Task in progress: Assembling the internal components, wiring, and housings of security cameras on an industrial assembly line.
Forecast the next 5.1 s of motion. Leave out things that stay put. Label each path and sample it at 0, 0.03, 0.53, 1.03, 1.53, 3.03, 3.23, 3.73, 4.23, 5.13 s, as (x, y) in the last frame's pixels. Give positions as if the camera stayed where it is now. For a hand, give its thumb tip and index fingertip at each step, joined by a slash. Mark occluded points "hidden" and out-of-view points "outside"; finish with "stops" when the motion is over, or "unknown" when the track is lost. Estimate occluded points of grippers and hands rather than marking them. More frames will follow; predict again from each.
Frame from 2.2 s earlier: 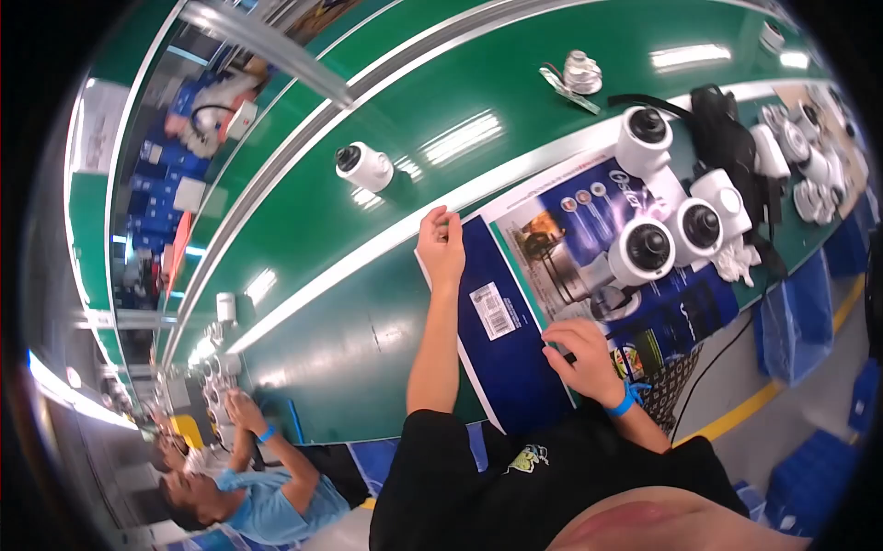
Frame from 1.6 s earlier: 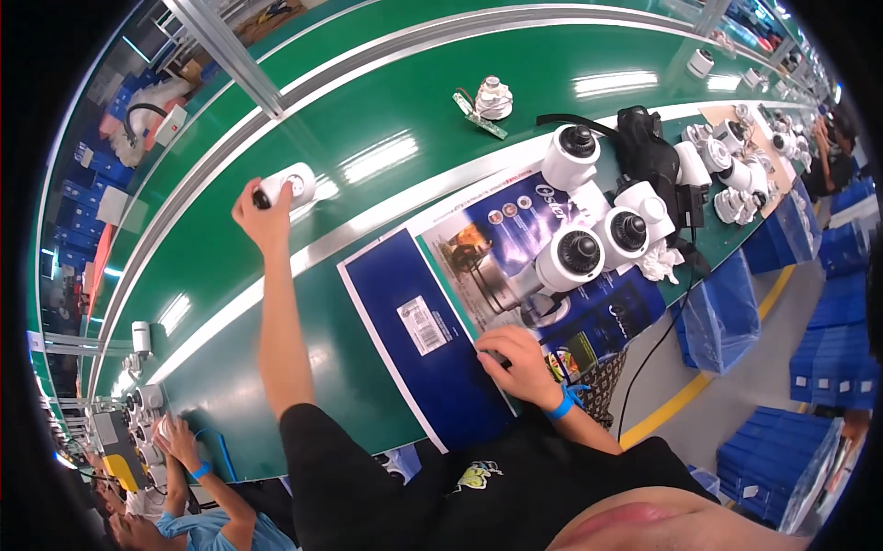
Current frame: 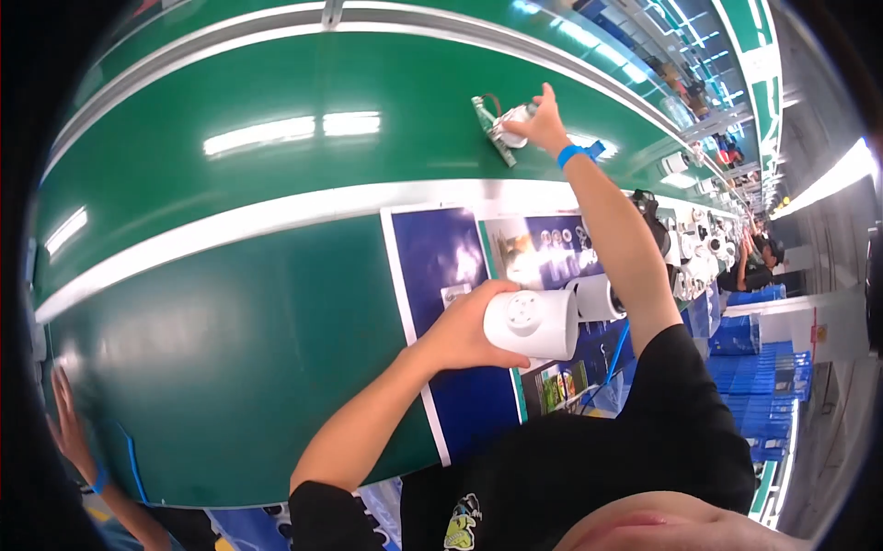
white cylindrical camera housing: (531, 324) (527, 323) (391, 192) (407, 207) (430, 220) (454, 267) (457, 270) (467, 282) (463, 275) (461, 273)
white motor assembly with wired circuit boards: (513, 127) (508, 130) (536, 262) (530, 278) (532, 268) (536, 285) stops
left hand: (525, 367)/(521, 291) (522, 368)/(516, 291) (395, 226)/(410, 194) (433, 246)/(412, 195) (464, 269)/(428, 208) (460, 292)/(451, 222) (459, 288)/(457, 225) (469, 289)/(474, 242) (465, 284)/(467, 237) (463, 286)/(467, 234)
right hand: (507, 124)/(553, 83) (502, 127)/(549, 84) (533, 274)/(551, 187) (547, 306)/(542, 294) (489, 313)/(506, 302) (526, 342)/(533, 323) (524, 345)/(531, 327) (519, 354)/(526, 338) (516, 354)/(529, 336) (524, 341)/(529, 325)

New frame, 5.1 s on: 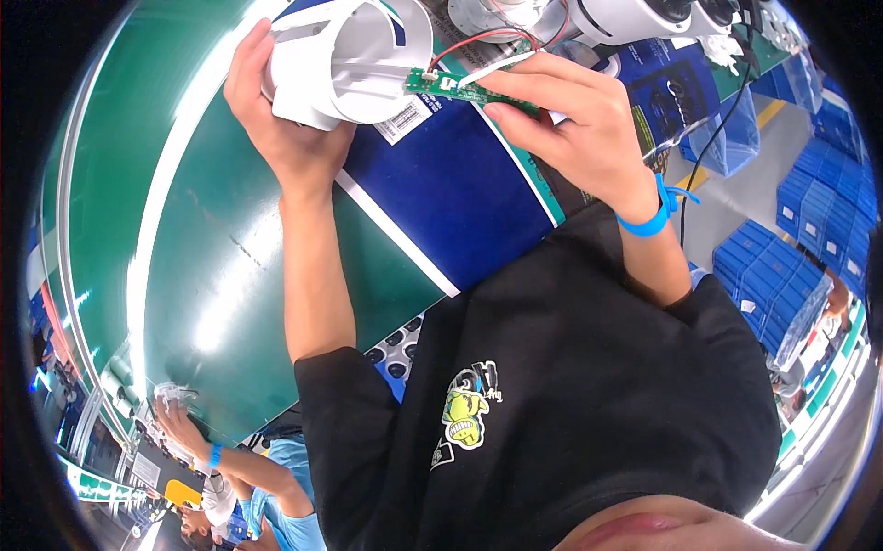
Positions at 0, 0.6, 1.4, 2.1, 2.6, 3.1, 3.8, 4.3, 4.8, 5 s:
white cylindrical camera housing: (345, 62) (355, 63) (345, 65) (355, 66) (380, 74) (362, 63) (366, 66) (343, 75) stops
white motor assembly with wired circuit boards: (497, 17) (498, 17) (498, 22) (500, 21) (501, 24) (485, 16) (504, 15) (485, 25) (479, 30) (480, 30)
left hand: (370, 70)/(275, 32) (372, 69)/(283, 32) (368, 71)/(268, 35) (373, 68)/(283, 31) (386, 75)/(303, 38) (386, 80)/(287, 30) (388, 74)/(300, 30) (375, 65)/(261, 56) (376, 66)/(270, 59) (377, 64)/(270, 60)
right hand: (493, 108)/(485, 80) (497, 107)/(492, 83) (486, 113)/(482, 89) (473, 119)/(469, 75) (438, 138)/(436, 152) (487, 103)/(513, 52) (565, 121)/(483, 114) (482, 163)/(453, 181) (469, 236)/(490, 211) (477, 201)/(512, 216)

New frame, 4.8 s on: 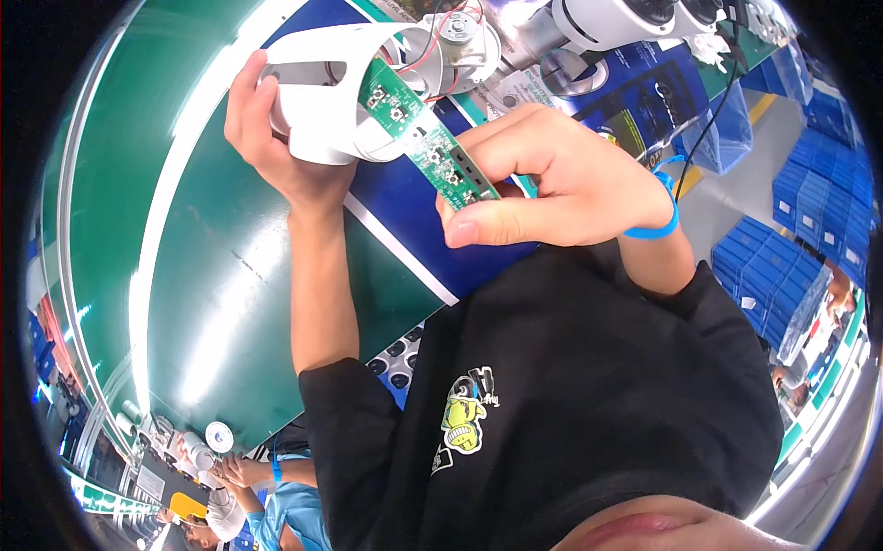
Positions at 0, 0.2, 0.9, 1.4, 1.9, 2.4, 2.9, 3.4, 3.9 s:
white cylindrical camera housing: (338, 94) (338, 92) (346, 93) (346, 88) (356, 93) (365, 95) (375, 95) (409, 94) (399, 85)
white motor assembly with wired circuit boards: (458, 47) (458, 47) (466, 44) (460, 36) (469, 41) (473, 52) (478, 50) (522, 95) (518, 81)
left hand: (366, 82)/(264, 78) (367, 81)/(264, 80) (368, 82)/(275, 78) (360, 74)/(277, 70) (372, 77)/(291, 76) (378, 79)/(302, 74) (387, 83)/(312, 75) (403, 95)/(374, 56) (399, 106)/(357, 43)
right hand: (460, 245)/(480, 220) (466, 210)/(501, 224) (498, 150)/(567, 186) (469, 131)/(470, 141) (461, 140)/outside (435, 116)/(415, 25) (412, 111)/(408, 11) (435, 86)/outside (518, 169)/(545, 48)

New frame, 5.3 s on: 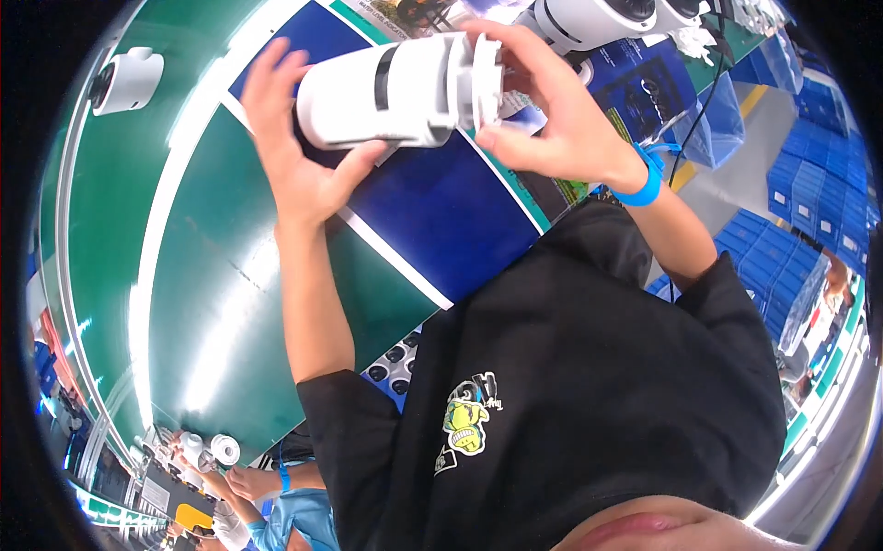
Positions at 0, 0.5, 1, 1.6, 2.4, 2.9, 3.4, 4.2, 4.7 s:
white cylindrical camera housing: (370, 96) (389, 101) (413, 110) (391, 137) (432, 114) (467, 91) (505, 77) (519, 72) (526, 72)
white motor assembly with wired circuit boards: (472, 83) (493, 84) (513, 99) (468, 175) (478, 30) (532, 26) (551, 32) (607, 18) (610, 10)
left hand: (398, 149)/(318, 58) (431, 141)/(369, 53) (458, 122)/(408, 50) (433, 125)/(354, 87) (513, 128)/(401, 34) (549, 111)/(445, 16) (572, 93)/outside (591, 113)/outside (589, 134)/outside
right hand: (479, 135)/(463, 31) (492, 133)/(474, 17) (527, 138)/(503, 33) (485, 191)/(480, 102) (531, 47)/outside outside outside outside/(494, 19) outside/(491, 14)

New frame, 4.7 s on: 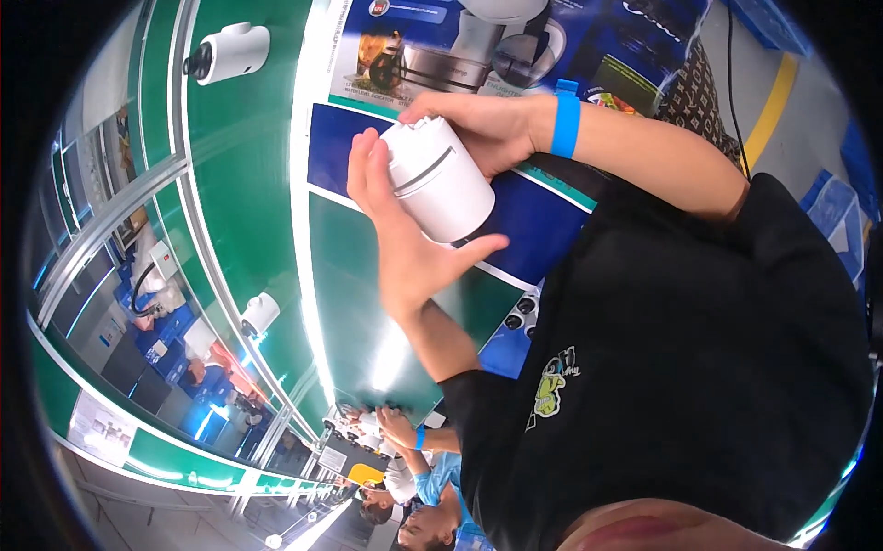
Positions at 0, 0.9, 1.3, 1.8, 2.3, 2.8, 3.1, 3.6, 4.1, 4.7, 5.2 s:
white cylindrical camera housing: (439, 182) (295, 202) (230, 219) (244, 315) stops
white motor assembly with wired circuit boards: (411, 142) (266, 186) (216, 218) (220, 228) hidden hidden hidden hidden hidden hidden hidden
white cylindrical camera housing: (504, 8) (504, 8) (504, 8) (504, 8) (504, 8) (504, 8) (504, 8) (504, 8) (516, 98) (319, 185) (325, 158)
white motor assembly with wired circuit boards: hidden hidden hidden outside outside (233, 23) (346, 8) (427, 36) (409, 28) (384, 50) (442, 0)
left hand: (493, 228)/(366, 142) (359, 218)/(254, 202) (243, 199)/(207, 213) (174, 223)/(152, 243) outside (207, 47)/(213, 25) (328, 38)/(329, 25) (415, 71)/outside (523, 157)/(469, 61) (370, 170)/(299, 188) (373, 156)/(293, 170)
right hand: (388, 119)/(378, 170) (386, 144)/(387, 169) (387, 187)/(384, 193) (384, 200)/(388, 214) (381, 206)/(383, 218) (390, 218)/(393, 228) (406, 252)/(398, 250) (584, 139)/(591, 117) (549, 129)/(541, 15) (320, 33)/(330, 13) outside

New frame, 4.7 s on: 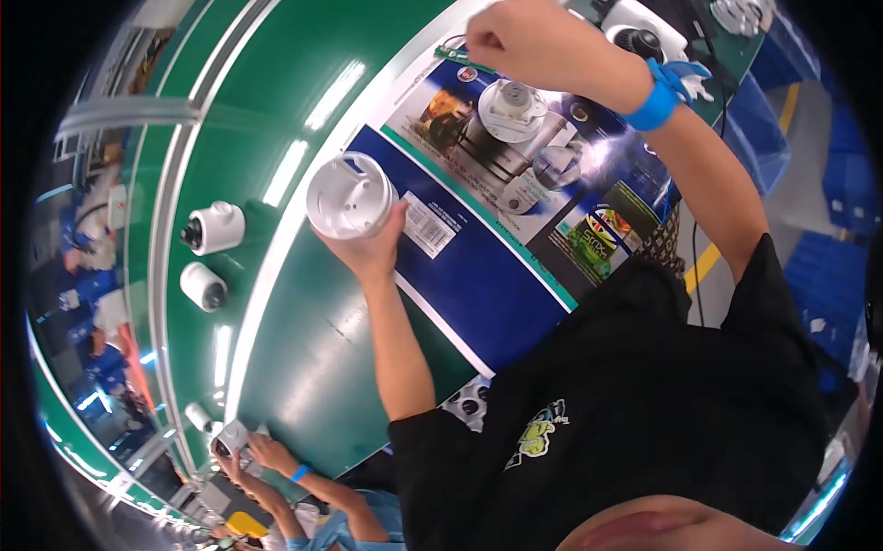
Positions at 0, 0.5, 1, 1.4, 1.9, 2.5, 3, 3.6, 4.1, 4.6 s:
white cylindrical camera housing: (350, 197) (373, 173) (387, 164) (382, 178) (391, 162) (393, 162) (394, 164) (399, 164) stops
white motor assembly with wired circuit boards: (510, 107) (531, 93) (514, 119) (506, 107) (505, 93) (503, 101) (504, 107) (501, 111) (496, 116) (510, 106)
left hand: (410, 207)/(326, 190) (423, 194)/(334, 169) (435, 186)/(343, 160) (429, 180)/(322, 175) (428, 162)/(334, 151) (427, 165)/(339, 154) (426, 169)/(342, 156) (430, 172)/(341, 156) (435, 174)/(354, 151) (437, 169)/(363, 145)
right hand: (479, 60)/(492, 51) (492, 60)/(494, 47) (499, 102)/(479, 97) (487, 181)/(465, 172) (483, 177)/(456, 163) (476, 177)/(448, 168) (478, 181)/(450, 172) (479, 174)/(445, 170) (471, 188)/(440, 186) (493, 186)/(456, 179)

